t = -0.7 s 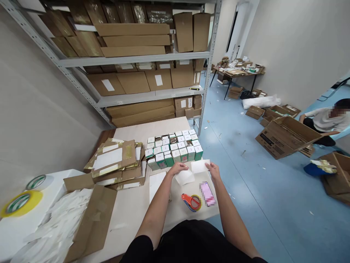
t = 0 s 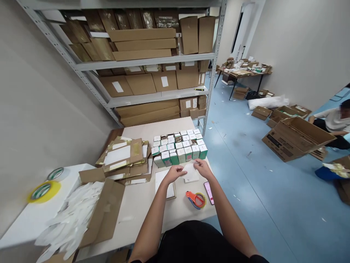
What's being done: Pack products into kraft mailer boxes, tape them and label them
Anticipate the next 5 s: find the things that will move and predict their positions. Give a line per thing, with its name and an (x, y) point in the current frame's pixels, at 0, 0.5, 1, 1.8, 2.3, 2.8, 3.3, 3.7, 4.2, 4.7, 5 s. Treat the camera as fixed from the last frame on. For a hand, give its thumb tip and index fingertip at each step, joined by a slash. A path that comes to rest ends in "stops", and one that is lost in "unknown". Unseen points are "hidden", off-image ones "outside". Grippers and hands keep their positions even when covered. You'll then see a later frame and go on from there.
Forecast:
white adhesive label: (189, 167) (169, 159) (170, 158) (178, 165) (177, 167) (178, 168) (178, 166) (179, 166) (177, 167) (160, 180) (120, 205)
translucent label backing paper: hidden hidden hidden hidden hidden hidden hidden hidden (184, 161) (164, 174) (137, 194)
left hand: (187, 171)/(186, 173) (169, 163)/(169, 161) (171, 162)/(171, 161) (181, 168)/(181, 166) (179, 168)/(179, 166) (181, 170)/(182, 167) (178, 167)/(179, 166) (180, 167)/(181, 165) (169, 166)/(170, 166) (158, 179)/(161, 177) (108, 212)/(115, 209)
right hand: (193, 165)/(192, 164) (181, 168)/(179, 167) (181, 165)/(181, 167) (181, 166)/(180, 167) (181, 167)/(180, 167) (181, 168)/(182, 169) (182, 171)/(183, 172) (183, 169)/(184, 171) (190, 168)/(191, 169) (163, 176)/(166, 173) (142, 190)/(145, 190)

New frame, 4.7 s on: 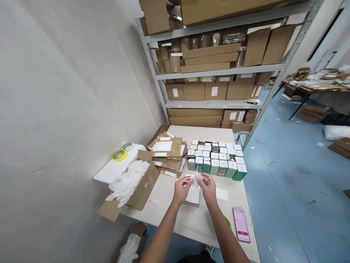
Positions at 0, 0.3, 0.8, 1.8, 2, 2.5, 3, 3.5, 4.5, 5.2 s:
white adhesive label: (194, 180) (160, 185) (76, 240) outside outside (110, 208) (184, 175) (201, 179) (185, 182) (185, 187)
translucent label backing paper: (199, 176) (173, 183) (111, 222) hidden hidden hidden hidden hidden hidden hidden
kraft mailer box: (192, 192) (192, 192) (192, 192) (192, 192) (192, 192) (192, 192) (192, 192) (192, 186) (181, 186) (184, 189)
left hand: (193, 179)/(195, 178) (152, 187)/(155, 187) (61, 257)/(73, 250) outside outside (112, 223)/(115, 220) (178, 189)/(177, 183) (202, 202)/(195, 186) (178, 197)/(179, 185) (180, 191)/(179, 195)
right hand: (198, 178)/(200, 176) (178, 182)/(180, 183) (110, 223)/(116, 220) (84, 262)/(91, 259) outside/(86, 261) (110, 221)/(113, 225) (184, 183)/(187, 189) (199, 185)/(202, 190) (183, 183)/(187, 187) (184, 193)/(186, 195)

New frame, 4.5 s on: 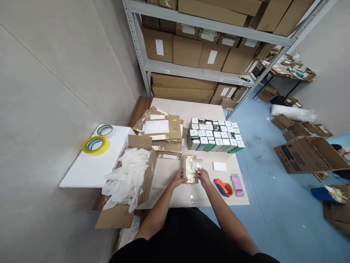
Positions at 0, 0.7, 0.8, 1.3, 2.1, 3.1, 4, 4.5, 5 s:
white adhesive label: (198, 165) (195, 169) (195, 169) (195, 169) (195, 169) (194, 171) (187, 174) (198, 173) (175, 219)
kraft mailer box: (190, 169) (194, 171) (194, 171) (194, 171) (194, 171) (193, 172) (187, 176) (199, 174) (177, 221)
left hand: (189, 179)/(184, 168) (191, 174)/(190, 178) (191, 174)/(190, 178) (190, 175)/(190, 178) (192, 176)/(191, 179) (193, 180)/(196, 171) (188, 188)/(179, 175) (201, 188)/(187, 177) (188, 241)/(165, 232)
right hand: (197, 167)/(200, 170) (195, 175)/(197, 176) (195, 175)/(197, 176) (195, 176)/(196, 176) (196, 177)/(197, 177) (197, 181)/(198, 177) (195, 183)/(195, 179) (209, 181)/(207, 173) (193, 220)/(187, 206)

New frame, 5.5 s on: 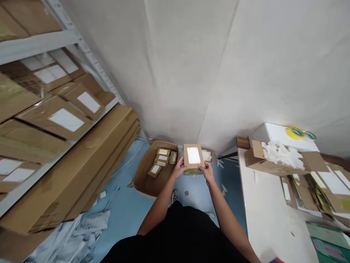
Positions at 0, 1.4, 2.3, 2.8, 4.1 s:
kraft mailer box: (193, 158) (139, 189) hidden hidden hidden
left hand: (189, 166)/(185, 156) (136, 169)/(130, 165) (273, 172)/(269, 168) (302, 177)/(299, 177) (298, 231)/(292, 227)

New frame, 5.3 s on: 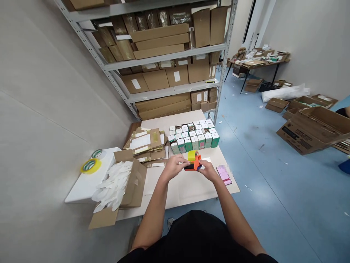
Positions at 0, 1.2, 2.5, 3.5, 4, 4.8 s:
orange and blue tape dispenser: (193, 161) (175, 158) (92, 186) (86, 184) stops
left hand: (191, 163)/(192, 165) (142, 163)/(138, 150) (13, 243)/(6, 237) (139, 165)/(139, 158) (186, 156)/(188, 149) (171, 148)/(170, 142)
right hand: (194, 169)/(193, 166) (173, 162)/(175, 160) (90, 192)/(92, 187) (161, 158)/(163, 153) (204, 151)/(204, 147) (177, 149)/(179, 143)

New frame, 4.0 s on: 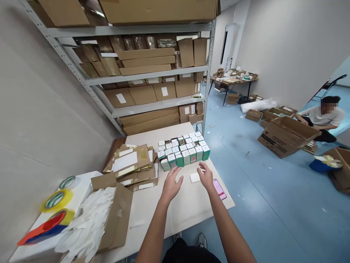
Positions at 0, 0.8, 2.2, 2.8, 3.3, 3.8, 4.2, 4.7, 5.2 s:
small green and white product box: (165, 164) (165, 164) (167, 168) (166, 178) (161, 200) (159, 198) (162, 197) stops
left hand: (181, 176)/(182, 168) (163, 166)/(161, 159) (164, 168)/(162, 166) (164, 180)/(161, 179) (159, 202)/(156, 201) (154, 202)/(152, 197) (156, 200)/(155, 195) (152, 206)/(153, 190) (155, 208)/(156, 194)
right hand: (198, 168)/(198, 163) (170, 166)/(171, 159) (164, 165)/(166, 167) (164, 177)/(167, 178) (161, 199)/(163, 199) (157, 199)/(159, 200) (160, 199)/(163, 197) (158, 200)/(159, 196) (158, 201)/(161, 195)

